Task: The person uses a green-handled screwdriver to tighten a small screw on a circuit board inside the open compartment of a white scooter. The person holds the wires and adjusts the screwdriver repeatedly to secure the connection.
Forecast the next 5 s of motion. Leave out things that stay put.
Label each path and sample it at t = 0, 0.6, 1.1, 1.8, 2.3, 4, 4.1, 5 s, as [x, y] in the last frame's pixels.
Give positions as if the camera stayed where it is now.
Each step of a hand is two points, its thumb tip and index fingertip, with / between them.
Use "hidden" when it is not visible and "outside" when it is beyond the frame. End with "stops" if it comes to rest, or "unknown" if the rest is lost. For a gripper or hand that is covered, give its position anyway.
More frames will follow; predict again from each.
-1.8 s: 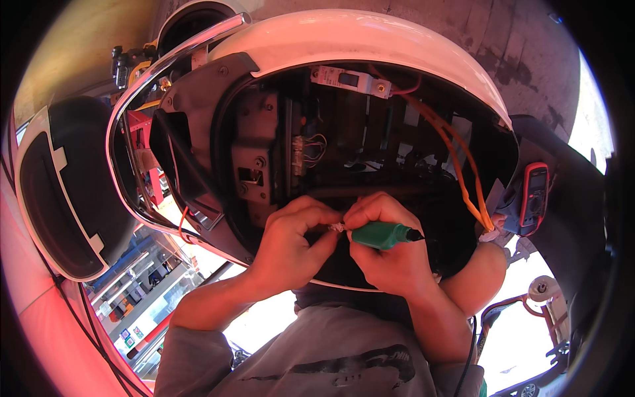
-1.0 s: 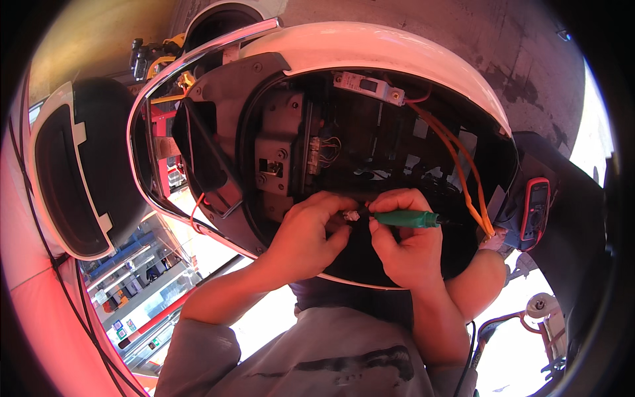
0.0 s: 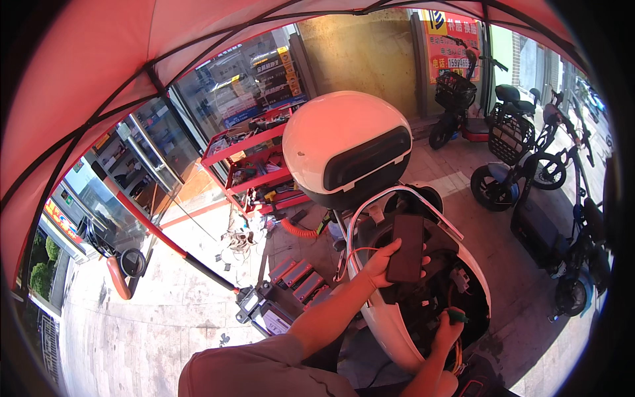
green-handled screwdriver: [456, 317] [449, 308] [446, 307] [447, 307] [447, 306] [456, 314] [457, 314] [448, 325]
small white wire connector: [425, 303] [425, 303] [425, 303] [425, 303] [425, 303] [425, 303] [425, 303] [415, 313]
black smartphone: [406, 248] [399, 266] [399, 268] [405, 274] [405, 275] [411, 241] stops
left hand: [396, 236]/[418, 239] [384, 244]/[416, 257] [381, 244]/[416, 259] [389, 248]/[419, 266] [389, 249]/[420, 265] [387, 236]/[386, 233] [384, 241]/[382, 235] [403, 316]/[406, 313]
right hand: [443, 315]/[449, 311] [443, 297]/[449, 290] [437, 299]/[442, 292] [438, 299]/[443, 292] [439, 299]/[443, 292] [447, 304]/[452, 297] [449, 305]/[454, 298] [436, 317]/[440, 312]

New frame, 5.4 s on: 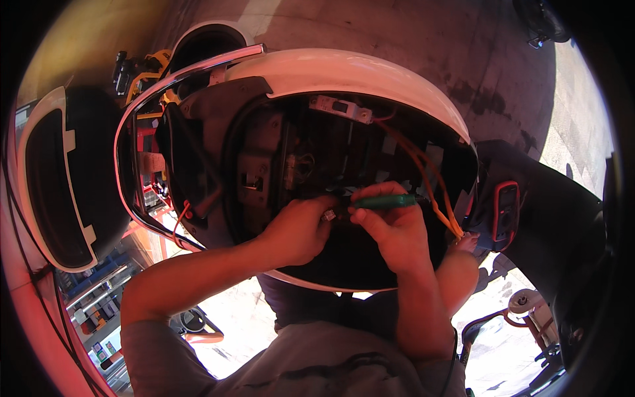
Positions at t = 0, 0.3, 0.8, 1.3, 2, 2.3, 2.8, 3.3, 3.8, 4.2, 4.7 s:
green-handled screwdriver: [385, 201] [376, 212] [375, 216] [373, 212] [380, 211] [379, 214] [373, 224] [371, 225] stops
small white wire connector: [329, 214] [327, 219] [322, 229] stops
left hand: [328, 224]/[334, 212] [316, 232]/[324, 222] [316, 240]/[317, 224] [317, 242]/[317, 225] [323, 236]/[321, 222] [323, 236]/[321, 221] [319, 239]/[319, 222] stops
right hand: [353, 212]/[359, 194] [346, 227]/[351, 207] [345, 235]/[348, 212] [343, 232]/[353, 205] [349, 228]/[361, 204] [348, 233]/[359, 209] [343, 237]/[347, 218] stops

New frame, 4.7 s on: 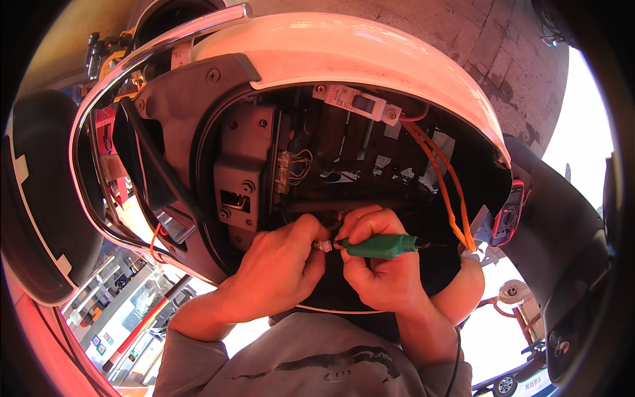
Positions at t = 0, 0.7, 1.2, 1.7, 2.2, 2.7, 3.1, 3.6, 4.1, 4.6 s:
green-handled screwdriver: [381, 246] [380, 248] [378, 251] [379, 251] [376, 252] [374, 258] [373, 258] [377, 257] [376, 256] [370, 263]
right hand: [345, 255]/[349, 237] [345, 255]/[349, 238] [342, 254]/[348, 240] [343, 255]/[349, 241] [343, 257]/[347, 243] [342, 257]/[346, 246] [340, 258]/[344, 249] [342, 259]/[348, 244] [338, 259]/[345, 242] [339, 256]/[345, 247]

